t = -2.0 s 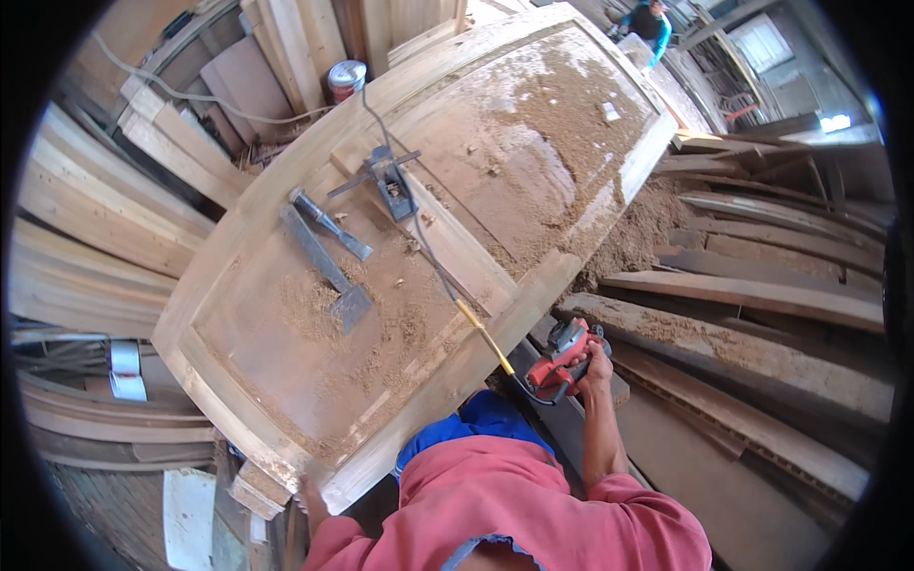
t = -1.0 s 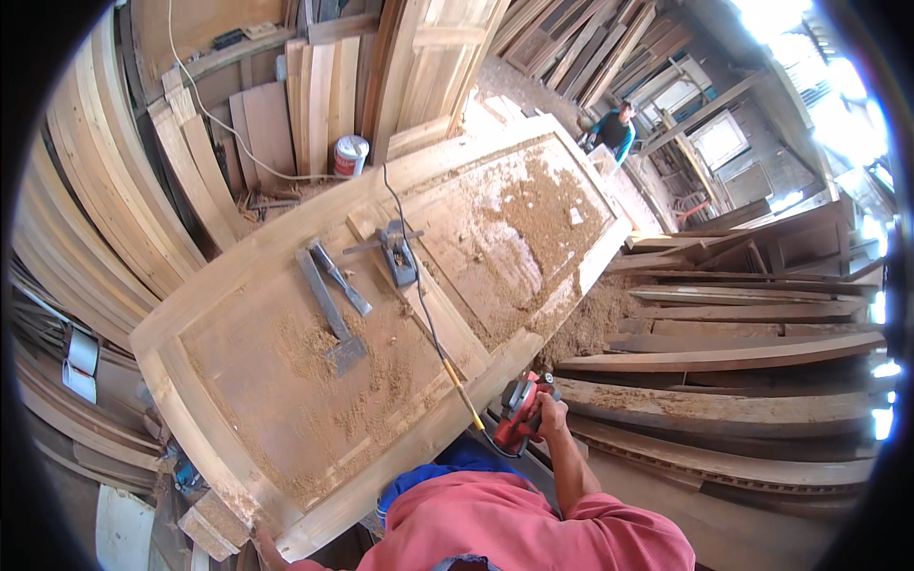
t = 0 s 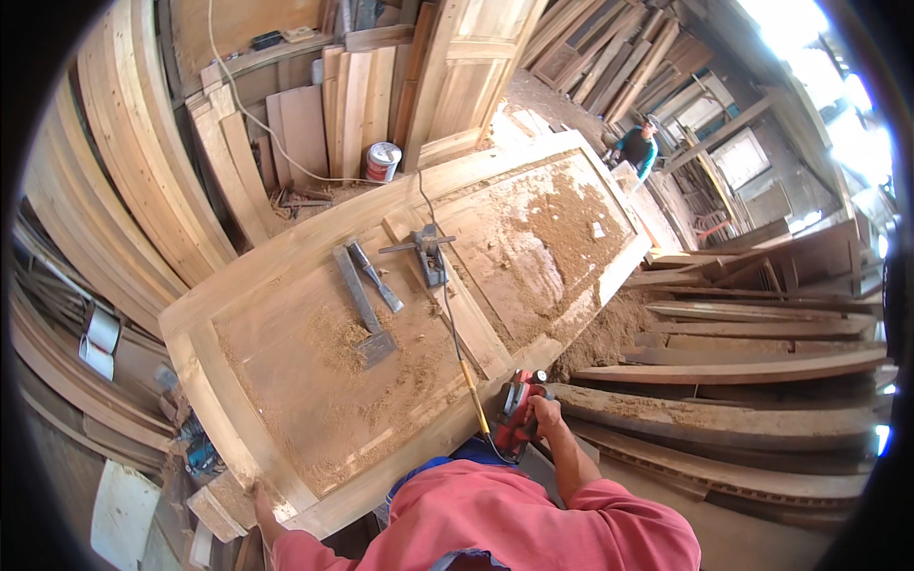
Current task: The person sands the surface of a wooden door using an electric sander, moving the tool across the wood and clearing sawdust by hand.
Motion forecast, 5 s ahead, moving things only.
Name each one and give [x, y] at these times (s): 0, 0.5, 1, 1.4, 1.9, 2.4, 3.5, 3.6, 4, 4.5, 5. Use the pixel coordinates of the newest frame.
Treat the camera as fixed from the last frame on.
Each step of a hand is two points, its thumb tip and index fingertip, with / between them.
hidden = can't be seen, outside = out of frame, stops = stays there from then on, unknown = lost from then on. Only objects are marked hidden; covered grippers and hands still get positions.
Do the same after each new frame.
red electric planer: [520, 411] [538, 407] [527, 410] [523, 409] [524, 409] [523, 412] [528, 411] [523, 409] stops
black power cord with yellow tape: [453, 325] [453, 325] [453, 325] [506, 294] [386, 352] [379, 372] [446, 301] [466, 312] [451, 353] [373, 361] [353, 387]
left hand: [257, 478]/[248, 489] [256, 479]/[245, 493] [406, 370]/[392, 366] [505, 278]/[510, 287] [397, 354]/[396, 352] [375, 429]/[351, 407] [433, 291]/[442, 295] [453, 299]/[459, 302] [443, 344]/[449, 342] [377, 355]/[381, 355] [355, 370]/[359, 378]

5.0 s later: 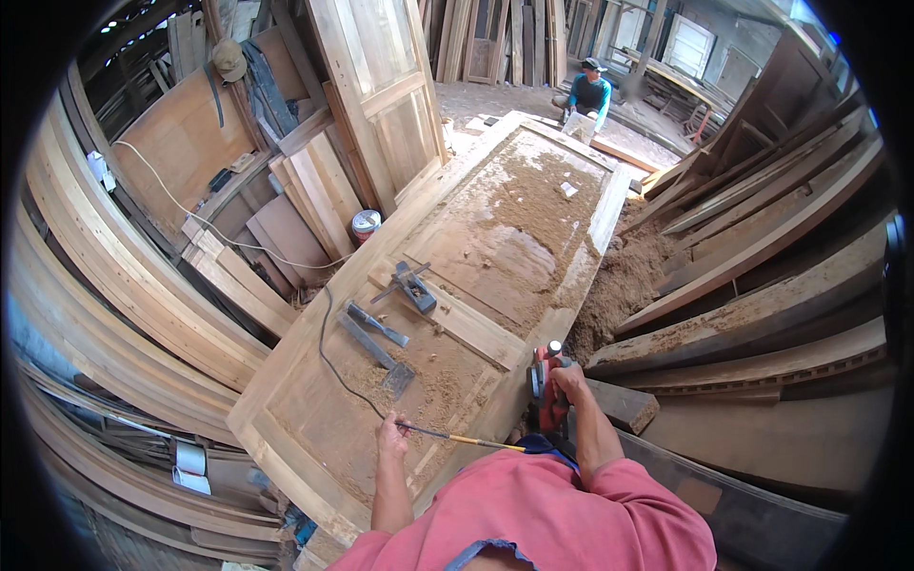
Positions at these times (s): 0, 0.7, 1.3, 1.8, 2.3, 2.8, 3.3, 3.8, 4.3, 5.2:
red electric planer: [550, 385] [550, 386] [550, 385] [550, 386] [551, 386] [549, 386] [561, 408] [563, 407] [567, 412] [541, 405]
black power cord with yellow tape: [393, 423] [387, 412] [381, 416] [382, 418] [380, 417] [378, 431] [397, 403] [404, 392] stops
left hand: [390, 408]/[397, 414] [378, 403]/[387, 408] [377, 408]/[382, 414] [378, 410]/[383, 415] [375, 409]/[382, 415] [384, 422]/[382, 425] [428, 435]/[401, 411] [514, 393]/[505, 361] [527, 343]/[529, 317] [471, 399]/[460, 370]
right hand: [553, 375]/[554, 378] [555, 379]/[554, 383] [554, 374]/[556, 378] [554, 374]/[555, 381] [553, 374]/[554, 380] [555, 377]/[556, 382] [569, 394]/[569, 401] [569, 405]/[570, 406] [572, 412]/[571, 416] [560, 403]/[546, 410]

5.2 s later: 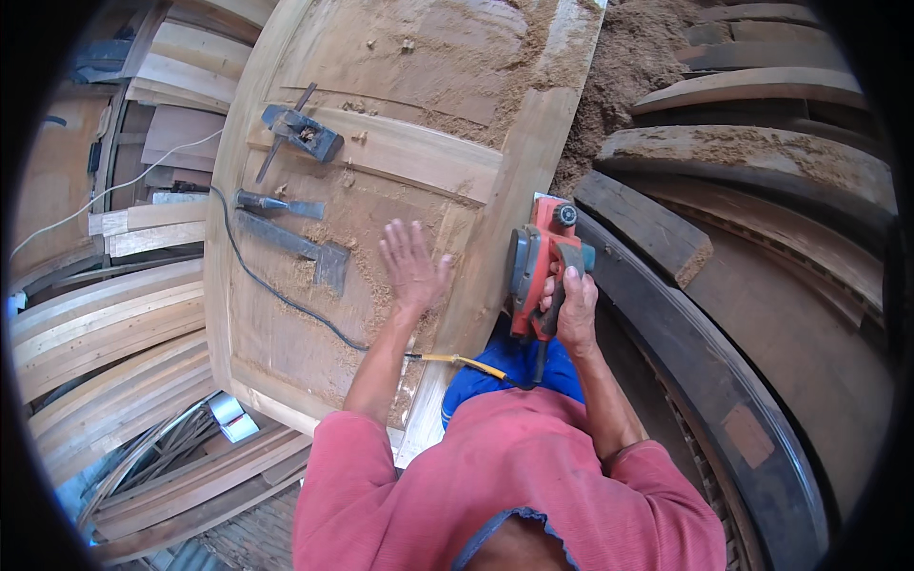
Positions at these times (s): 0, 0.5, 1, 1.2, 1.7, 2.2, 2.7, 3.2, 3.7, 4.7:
left hand: [441, 251]/[413, 217] [496, 191]/[454, 143] [460, 172]/[427, 140] [428, 179]/[398, 150] [424, 188]/[397, 157] [425, 187]/[398, 157] [424, 187]/[398, 157] [500, 194]/[466, 152] [410, 180]/[381, 153] [461, 303]/[447, 265]

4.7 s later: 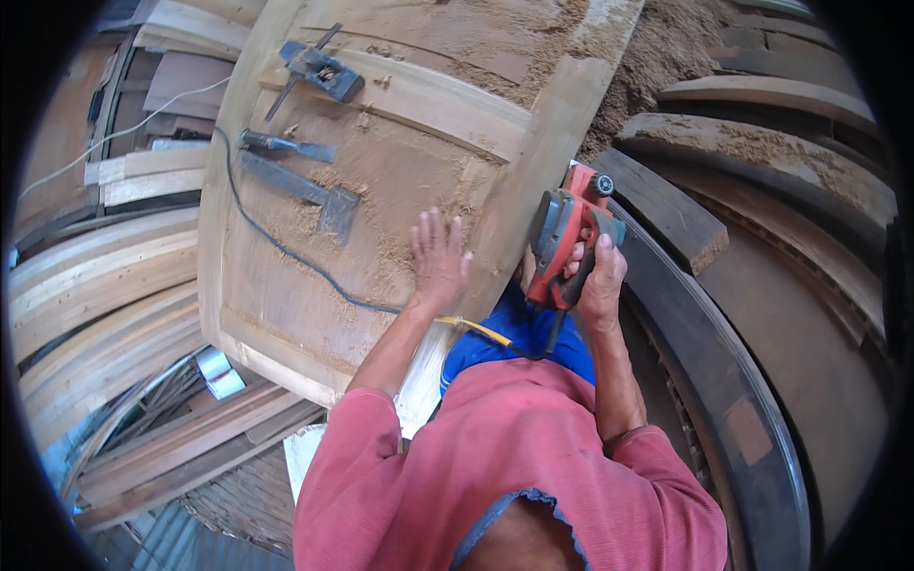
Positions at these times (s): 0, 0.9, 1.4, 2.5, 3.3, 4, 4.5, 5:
red electric planer: [571, 236] [565, 187] [569, 178] [580, 184] [585, 179] [576, 173] stops
left hand: [473, 263]/[464, 221] [386, 399]/[382, 424] [386, 395]/[379, 423] [441, 331]/[407, 353] [422, 385]/[401, 391] [434, 387]/[408, 389] [413, 408]/[397, 413] [445, 374]/[424, 393]
right hand: [606, 233]/[582, 236] [615, 143]/[583, 149] [603, 134]/[578, 143] [605, 137]/[585, 159] [611, 129]/[597, 148] [597, 128]/[579, 138] [595, 126]/[584, 140] [604, 137]/[588, 153]

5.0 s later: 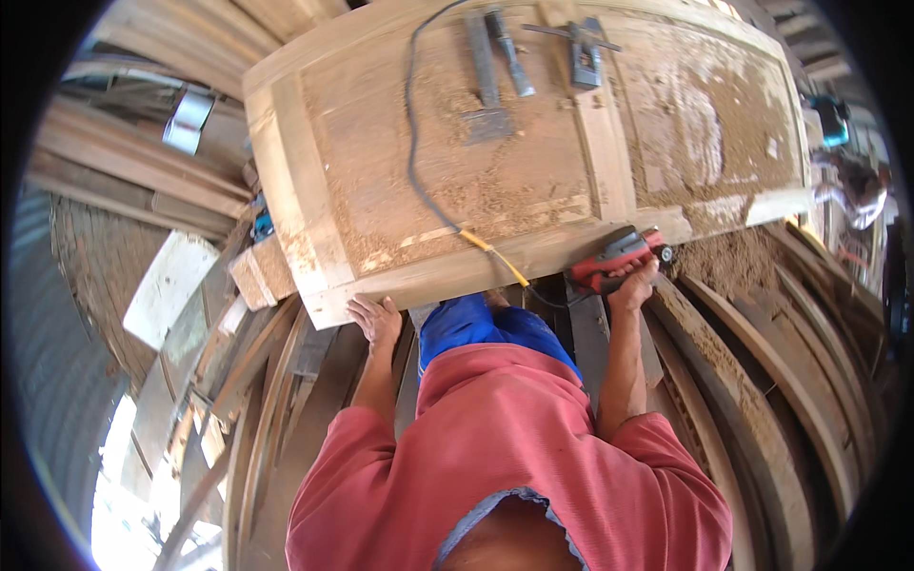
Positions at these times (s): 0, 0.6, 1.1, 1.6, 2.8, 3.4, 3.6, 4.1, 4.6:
red electric planer: [620, 261] [626, 261] [596, 269] [576, 272] [592, 257] [623, 250] [635, 248] [653, 242] [667, 240]
left hand: [388, 299]/[355, 298] [473, 256]/[492, 221] [431, 254]/[440, 231] [474, 201]/[488, 171] unknown
right hand: [657, 260]/[638, 259] [646, 263]/[630, 266] [622, 267]/[603, 268] [598, 281]/[581, 275] [607, 267]/[589, 261] [647, 260]/[628, 256] [661, 259]/[640, 254] [678, 253]/[661, 249] [690, 249]/[674, 246]

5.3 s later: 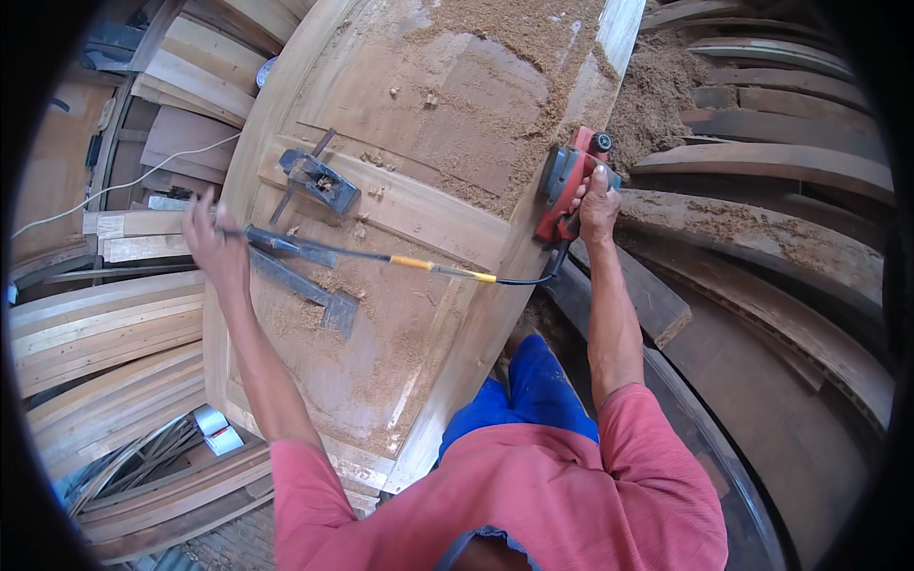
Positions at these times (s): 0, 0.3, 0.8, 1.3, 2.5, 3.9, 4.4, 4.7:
red electric planer: [574, 186] [576, 180] [583, 165] [594, 146] [605, 113] [612, 88] stops
black power cord with yellow tape: [321, 247] [370, 126] [395, 120] [392, 122] [392, 122] [414, 92] [384, 140] [377, 183]
left hand: [221, 205]/[209, 190] [312, 72]/[314, 54] [374, 97]/[375, 72] [475, 212]/[451, 171] [495, 181]/[490, 142] [436, 45]/[441, 49] [385, 96]/[391, 94] [385, 145]/[357, 148]
right hand: [600, 165]/[585, 180] [602, 160]/[587, 175] [608, 147]/[592, 165] [617, 125]/[602, 142] [628, 91]/[616, 107] [631, 68]/[619, 83] stops

